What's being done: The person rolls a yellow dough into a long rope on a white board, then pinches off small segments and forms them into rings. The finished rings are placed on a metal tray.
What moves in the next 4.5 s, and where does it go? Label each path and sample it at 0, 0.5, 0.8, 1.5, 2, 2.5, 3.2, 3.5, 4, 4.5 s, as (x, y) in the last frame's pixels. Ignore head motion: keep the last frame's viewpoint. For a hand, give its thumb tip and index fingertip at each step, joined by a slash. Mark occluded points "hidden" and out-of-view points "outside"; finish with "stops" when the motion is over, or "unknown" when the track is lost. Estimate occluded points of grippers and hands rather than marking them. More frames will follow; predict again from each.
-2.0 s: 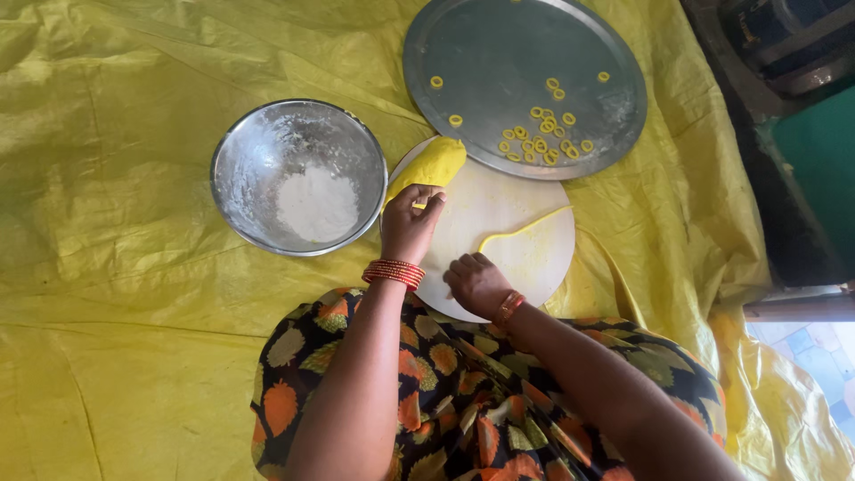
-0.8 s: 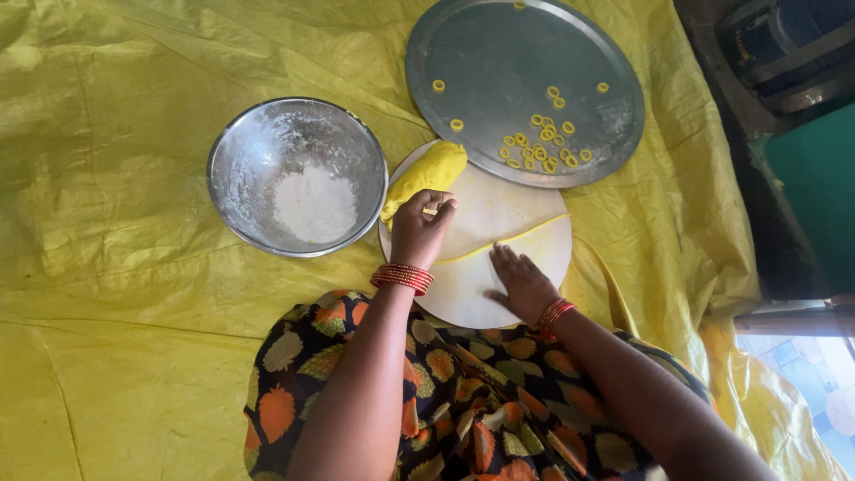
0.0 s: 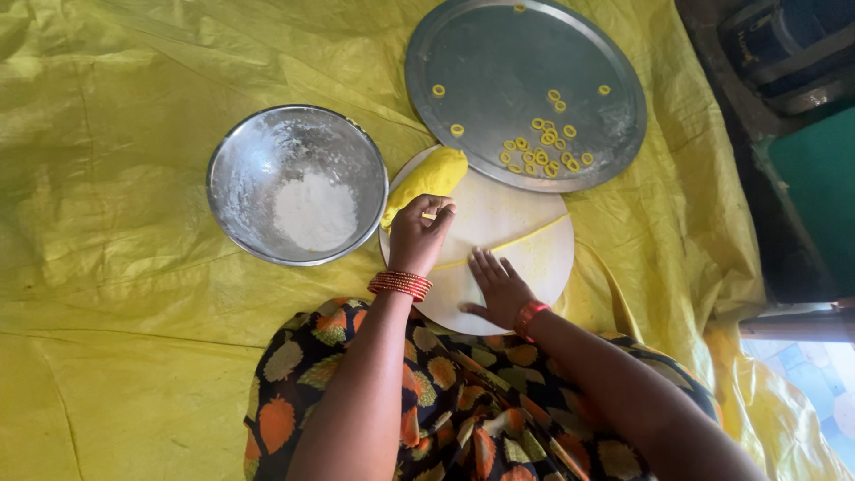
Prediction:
right hand: (461, 307)/(473, 257) (452, 319)/(461, 269) (436, 279)/(457, 234) (482, 317)/(492, 270) (467, 281)/(483, 234) (496, 323)/(502, 275) (480, 277)/(496, 231) (501, 315)/(505, 268) (512, 294)/(521, 250) (514, 297)/(519, 253)

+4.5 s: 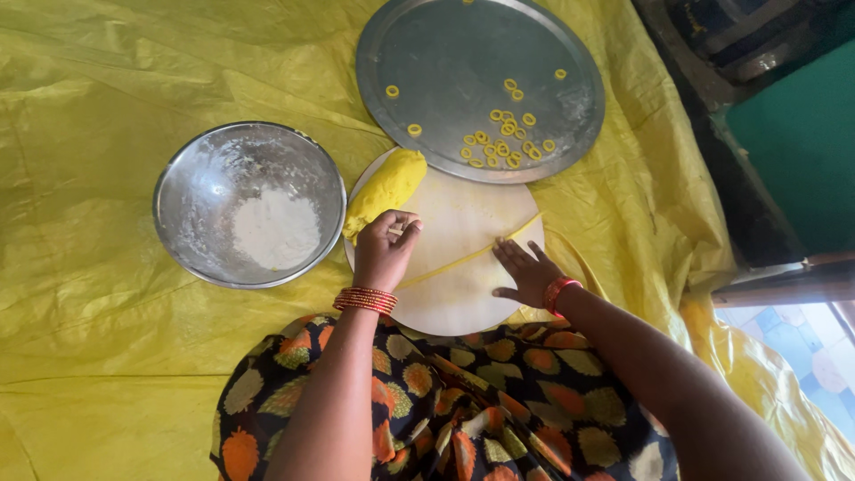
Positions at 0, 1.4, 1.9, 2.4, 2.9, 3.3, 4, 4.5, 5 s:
long yellow dough rope: (470, 257) (469, 265) (462, 261) (460, 273) (475, 268) (477, 264) (484, 266) stops
left hand: (419, 224)/(415, 223) (416, 228)/(411, 227) (418, 228)/(414, 228) (414, 230)/(409, 230) (418, 249)/(413, 250) (418, 272)/(415, 270) (422, 280)/(420, 287) (466, 312)/(426, 271) (466, 329)/(429, 286)
right hand: (494, 294)/(496, 248) (515, 296)/(518, 255) (498, 258)/(508, 218) (510, 288)/(517, 248) (512, 259)/(517, 227) (510, 269)/(510, 238) (518, 276)/(513, 244) (517, 281)/(512, 247) (515, 285)/(508, 252)

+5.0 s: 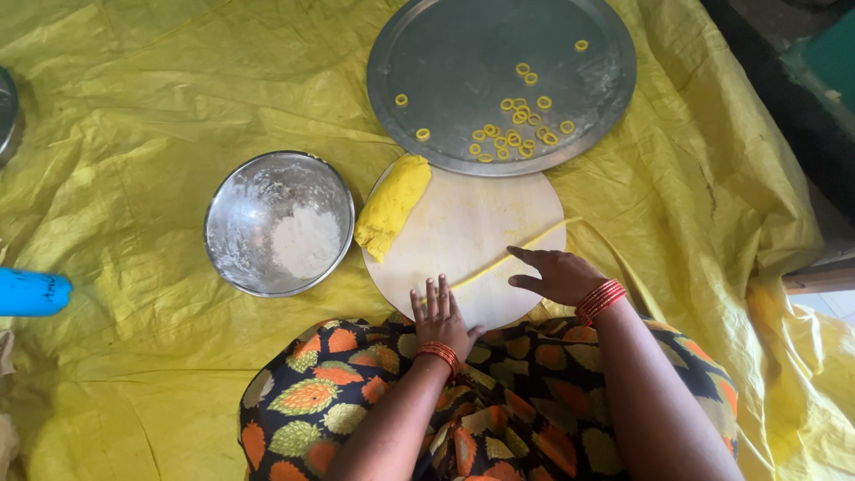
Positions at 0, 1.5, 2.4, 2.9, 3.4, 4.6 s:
long yellow dough rope: (492, 266) (504, 256) (509, 253) (517, 248) stops
left hand: (483, 325)/(447, 286) (441, 292)/(438, 287) (457, 277)/(460, 277) (458, 275)/(462, 272) (458, 272)/(464, 275) (468, 282)/(469, 286)
right hand: (511, 281)/(513, 247) (498, 307)/(496, 275) (461, 315)/(474, 309) (480, 280)/(477, 274) (478, 280)/(475, 274) (472, 285)/(480, 271)

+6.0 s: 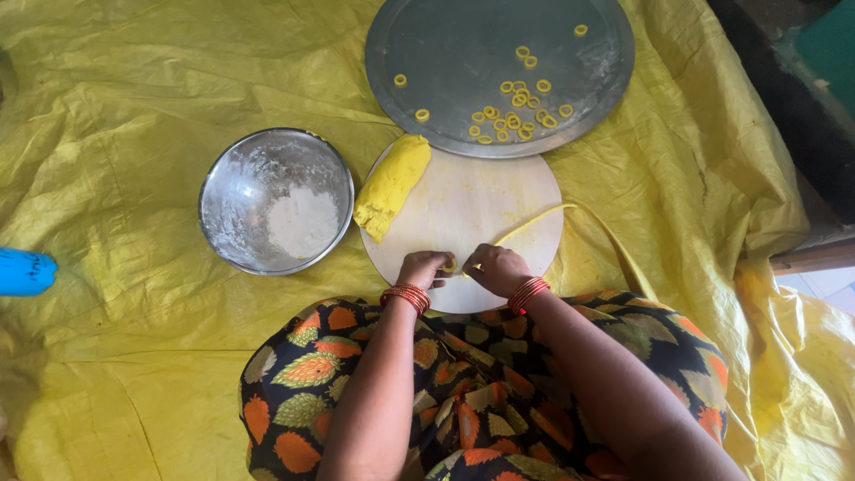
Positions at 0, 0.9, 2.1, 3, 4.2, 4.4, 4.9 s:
small yellow dough ring: (448, 266) (460, 263) (467, 253) (470, 240) (457, 248) (460, 251) (457, 255)
left hand: (450, 254)/(452, 261) (451, 257)/(455, 259) (383, 437)/(383, 435) outside/(410, 472) (450, 244)/(453, 246) (453, 248)/(455, 251) (453, 250)/(455, 255)
right hand: (468, 272)/(468, 270) (462, 265)/(461, 253) (469, 254)/(467, 248) (476, 238)/(473, 231) (463, 250)/(462, 230) (465, 247)/(462, 237) (461, 251)/(457, 233)

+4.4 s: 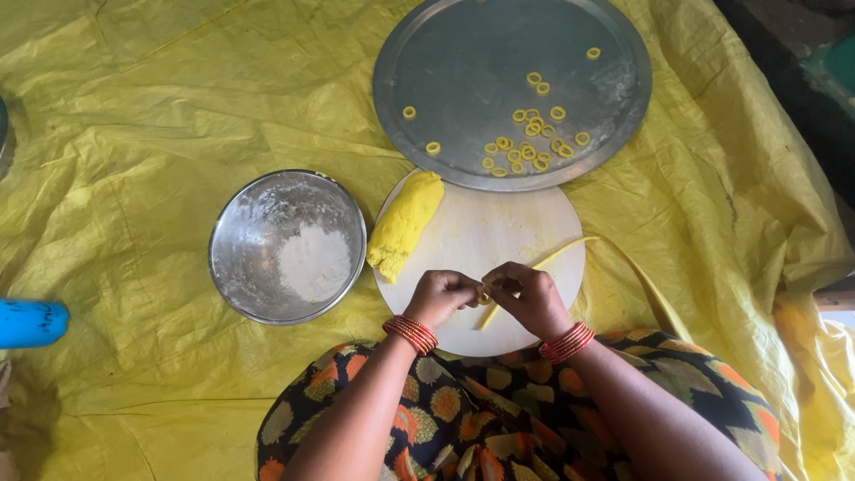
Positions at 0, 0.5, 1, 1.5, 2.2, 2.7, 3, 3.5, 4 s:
small yellow dough ring: (485, 293) (482, 298) (481, 295) (481, 296) (479, 293) (486, 286) (513, 291) hidden hidden
left hand: (477, 289)/(479, 291) (477, 291)/(479, 296) (475, 282)/(475, 295) (474, 284)/(478, 290) (474, 283)/(476, 282) (477, 279)/(478, 273) stops
right hand: (490, 290)/(487, 279) (487, 295)/(481, 275) (491, 296)/(484, 275) (489, 296)/(484, 275) (489, 294)/(486, 272) (490, 288)/(486, 260) (511, 291)/(506, 274) (524, 255)/(523, 245) (496, 313)/(490, 307)

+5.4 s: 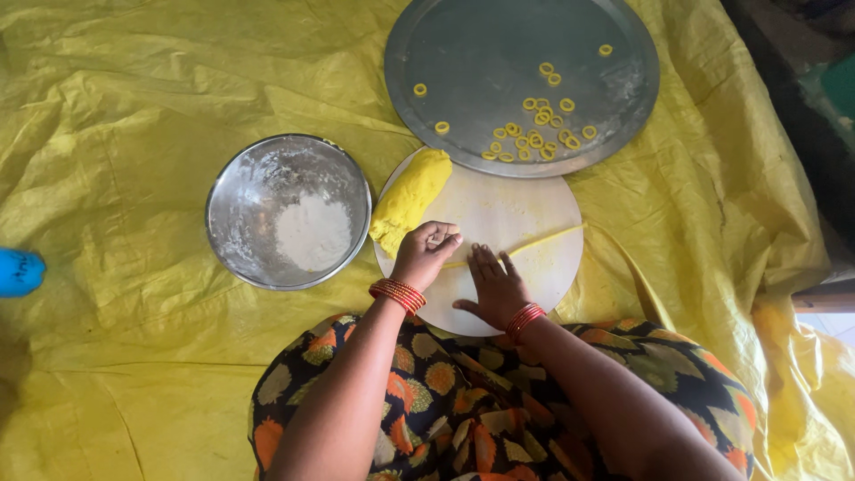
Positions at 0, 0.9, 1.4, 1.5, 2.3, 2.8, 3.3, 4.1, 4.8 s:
long yellow dough rope: (514, 250) (509, 260) (509, 277) (508, 277) (511, 270) stops
right hand: (454, 306)/(472, 253) (441, 308)/(459, 257) (439, 350)/(448, 299) (436, 354)/(445, 301) (431, 360)/(437, 307) (433, 324)/(445, 271) (448, 352)/(461, 295) (459, 350)/(476, 294) (461, 333)/(477, 278)

